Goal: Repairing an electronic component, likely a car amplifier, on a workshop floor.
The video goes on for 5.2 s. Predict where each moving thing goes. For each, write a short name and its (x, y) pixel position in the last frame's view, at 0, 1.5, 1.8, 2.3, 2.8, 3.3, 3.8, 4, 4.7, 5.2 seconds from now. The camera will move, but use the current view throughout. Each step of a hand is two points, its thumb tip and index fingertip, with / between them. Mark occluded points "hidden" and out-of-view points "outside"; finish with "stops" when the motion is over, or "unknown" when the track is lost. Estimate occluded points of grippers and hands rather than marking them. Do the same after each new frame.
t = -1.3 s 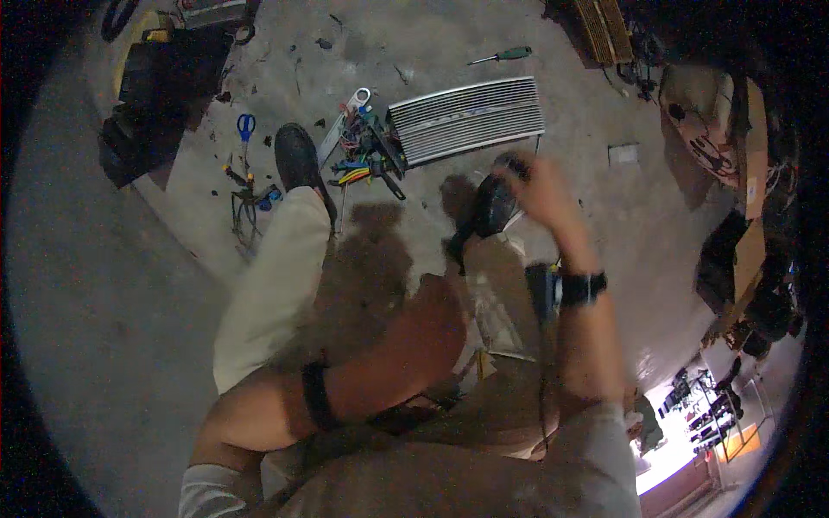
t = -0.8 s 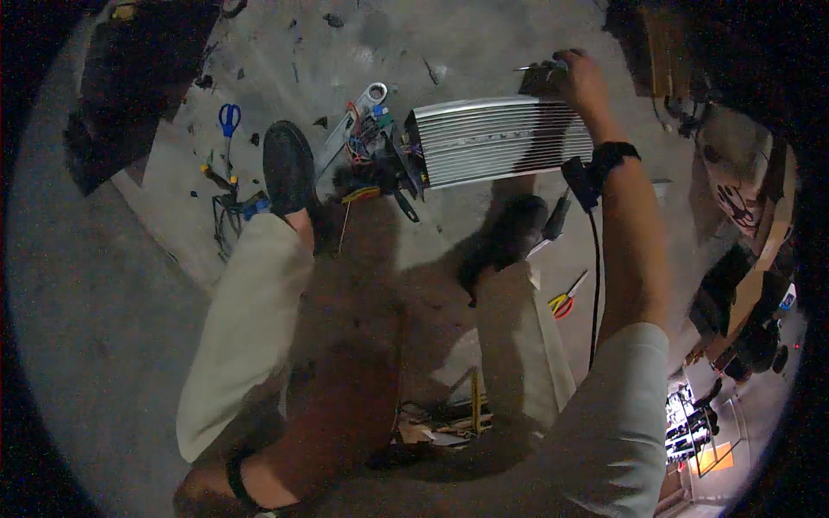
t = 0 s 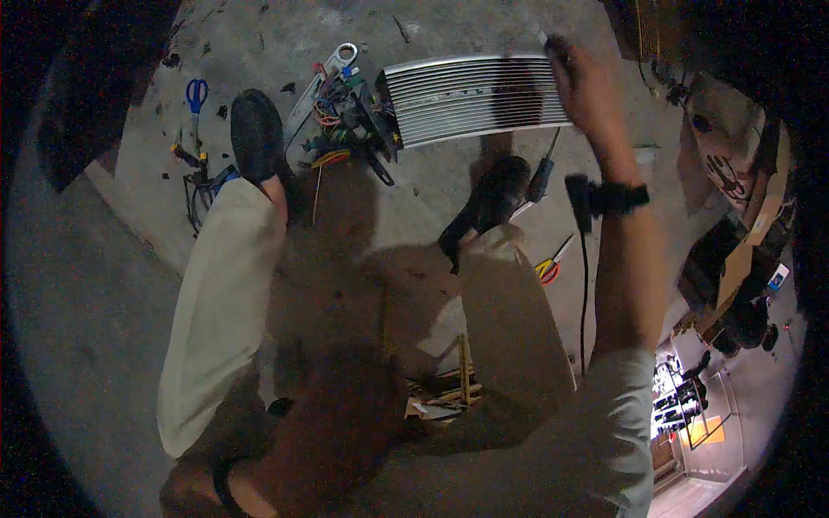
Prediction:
green-handled screwdriver: (553, 47) (460, 93) (464, 70) (478, 87) (473, 90) (469, 71) (482, 92) (477, 101) (477, 86) (478, 79)
left hand: (382, 411)/(379, 363) (381, 415)/(385, 373) (386, 420)/(389, 382) (390, 414)/(390, 380) (387, 406)/(386, 385) (395, 407)/(391, 383) (389, 404)/(389, 373) (396, 402)/(393, 377) (387, 407)/(384, 375) (383, 412)/(385, 378)
right hand: (552, 59)/(554, 46) (483, 96)/(483, 96) (491, 81)/(485, 78) (497, 95)/(498, 95) (490, 98)/(489, 88) (488, 76)/(483, 67) (496, 94)/(498, 92) (486, 108)/(494, 103) (486, 79)/(494, 79) (486, 83)/(492, 76)

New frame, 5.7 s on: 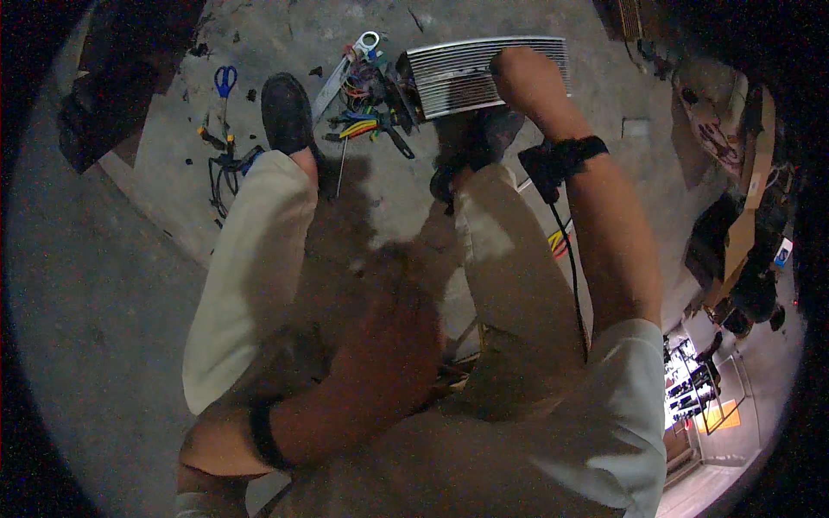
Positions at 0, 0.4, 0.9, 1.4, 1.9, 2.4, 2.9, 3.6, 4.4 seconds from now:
green-handled screwdriver: (495, 66) (506, 88) (490, 78) (488, 52) (493, 53) (494, 67) (505, 68) (488, 75) (475, 53)
left hand: (425, 346)/(415, 327) (422, 357)/(416, 333) (419, 356)/(413, 331) (417, 371)/(420, 327) (425, 365)/(427, 322) (433, 334)/(422, 305) (423, 364)/(418, 341) (415, 360)/(413, 327) (427, 365)/(421, 312)
right hand: (501, 68)/(504, 68) (505, 93)/(508, 88) (496, 84)/(500, 85) (498, 54)/(498, 48) (503, 56)/(503, 50) (502, 71)/(506, 71) (508, 71)/(512, 68) (491, 83)/(493, 78) (486, 55)/(483, 48)

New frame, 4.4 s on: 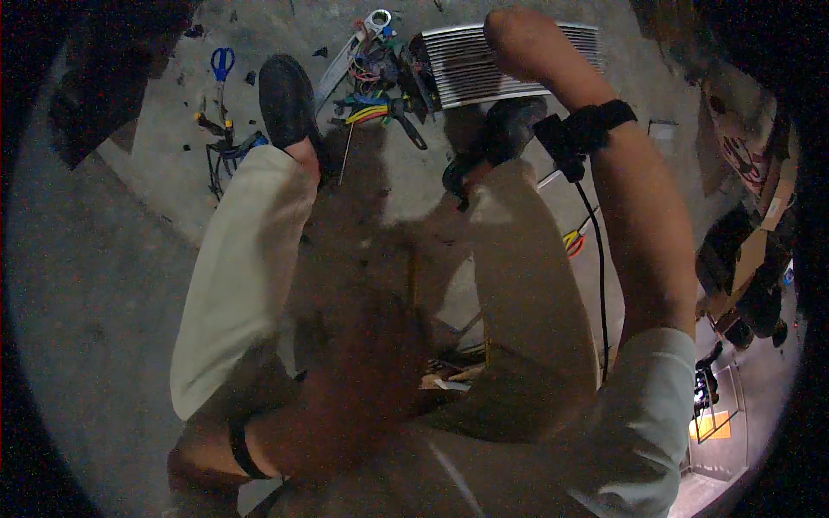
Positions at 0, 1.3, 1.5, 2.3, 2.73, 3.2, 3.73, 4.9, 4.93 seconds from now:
green-handled screwdriver: (490, 38) hidden hidden hidden hidden (463, 46) (443, 60) (432, 43) (433, 41)
left hand: (419, 368)/(417, 314) (443, 103)/(429, 60) (418, 99)/(404, 69) (445, 84)/(426, 54) (456, 62)/(439, 52) (464, 53)/(451, 43) (471, 56)/(465, 32) (463, 46)/(454, 29) (464, 45)/(455, 28)
right hand: (501, 41)/(499, 33) (439, 34)/(439, 34) (424, 35)/(421, 36) (426, 46)/(429, 48) (435, 36)/(443, 37) (430, 63)/(439, 67) (589, 37)/(603, 46) (564, 146)/(570, 145) (567, 148)/(572, 146)

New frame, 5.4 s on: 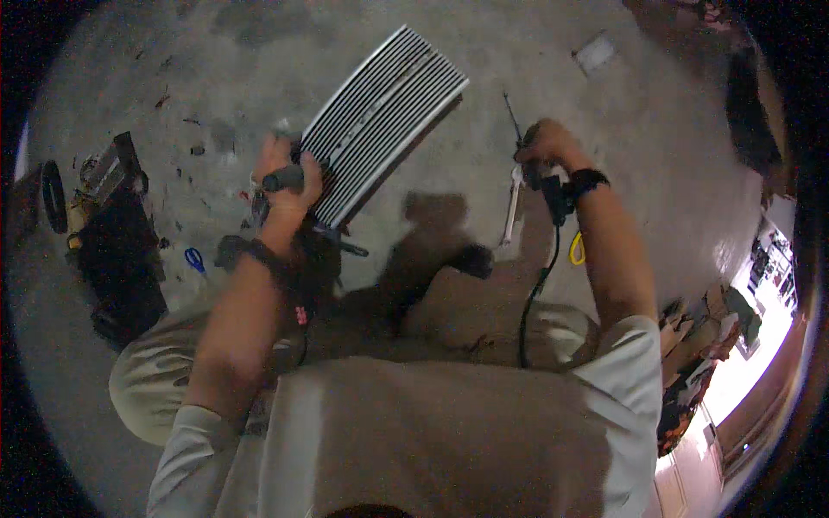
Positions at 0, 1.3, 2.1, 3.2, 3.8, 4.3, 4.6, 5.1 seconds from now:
green-handled screwdriver: (288, 179) (263, 173) (241, 181) (241, 189) (247, 184) (236, 184) (235, 187) (279, 194)
black-handled screwdriver: (525, 146) (717, 263) (554, 289) (530, 216) (576, 153) (592, 184) (596, 195) (576, 185)
left hand: (311, 150)/(298, 135) (299, 145)/(293, 131) (275, 159)/(270, 139) (283, 169)/(270, 147) (308, 169)/(281, 144) (294, 160)/(272, 138) (287, 166)/(271, 146) (302, 172)/(288, 150)
right hand: (524, 151)/(538, 147) (705, 246)/(704, 248) (532, 291)/(538, 289) (505, 230)/(516, 220) (567, 158)/(570, 150) (573, 189)/(580, 186) (576, 196)/(584, 192) (560, 189)/(570, 186)

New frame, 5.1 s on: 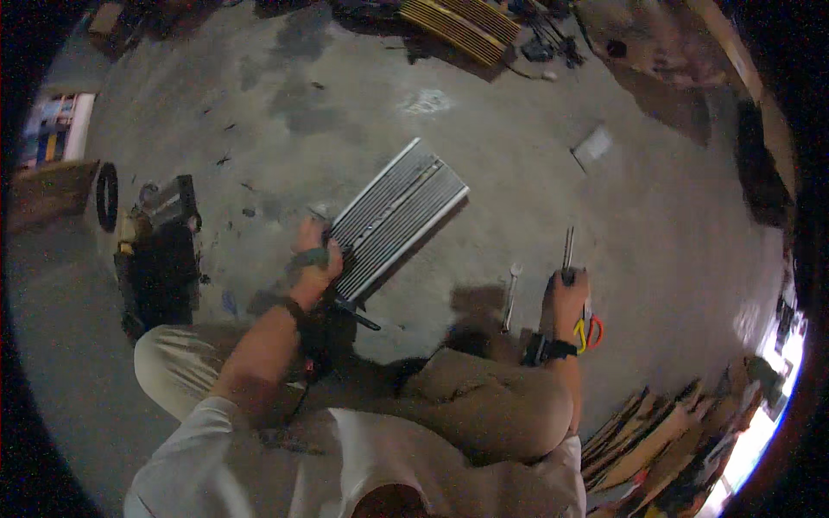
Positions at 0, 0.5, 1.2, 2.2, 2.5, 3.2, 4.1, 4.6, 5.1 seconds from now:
green-handled screwdriver: (312, 258) (320, 258) (341, 247) (362, 244) (359, 251) (373, 262) (384, 261) stops
black-handled screwdriver: (569, 269) (555, 279) (598, 294) (482, 298) (475, 296) (519, 317) (521, 311) (530, 322) (493, 326)
left hand: (333, 243)/(325, 224) (347, 243)/(336, 226) (368, 239)/(351, 225) (385, 244)/(363, 217) (384, 250)/(363, 223) (399, 253)/(366, 226) (388, 269)/(349, 225) (388, 284)/(347, 227) (334, 310)/(302, 249)
right hand: (558, 275)/(568, 272) (546, 288)/(558, 284) (583, 302)/(590, 302) (475, 318)/(492, 297) (470, 314)/(480, 293) (520, 331)/(524, 311) (527, 325)/(528, 306) (532, 339)/(538, 322) (497, 355)/(505, 345)

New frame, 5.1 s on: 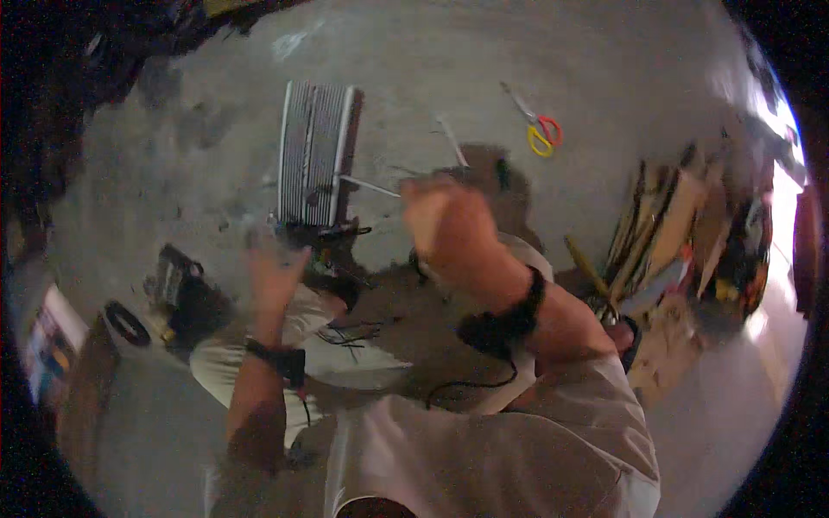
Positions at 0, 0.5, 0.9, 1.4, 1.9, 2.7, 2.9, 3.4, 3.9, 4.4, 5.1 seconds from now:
black-handled screwdriver: (402, 196) (389, 240) (407, 355) (472, 353) (577, 314) (551, 249) (551, 222) (533, 194) (546, 190) (468, 120) (332, 142)
left hand: (305, 252)/(256, 229) (289, 288)/(267, 267) (378, 393)/(362, 370) (351, 401)/(328, 374) (346, 400)/(327, 380) (261, 284)/(249, 274) (236, 265)/(232, 257) (224, 240)/(216, 234) (270, 218)/(237, 196) (329, 188)/(270, 166) (317, 197)/(292, 171)
right hand: (419, 216)/(421, 204) (406, 254)/(405, 238) (408, 371)/(417, 355) (462, 375)/(469, 349) (567, 309)/(562, 311) (535, 249)/(536, 249) (532, 223)/(533, 223) (526, 196)/(529, 198) (541, 189)/(542, 194) (452, 110)/(455, 112) (321, 163)/(328, 153)

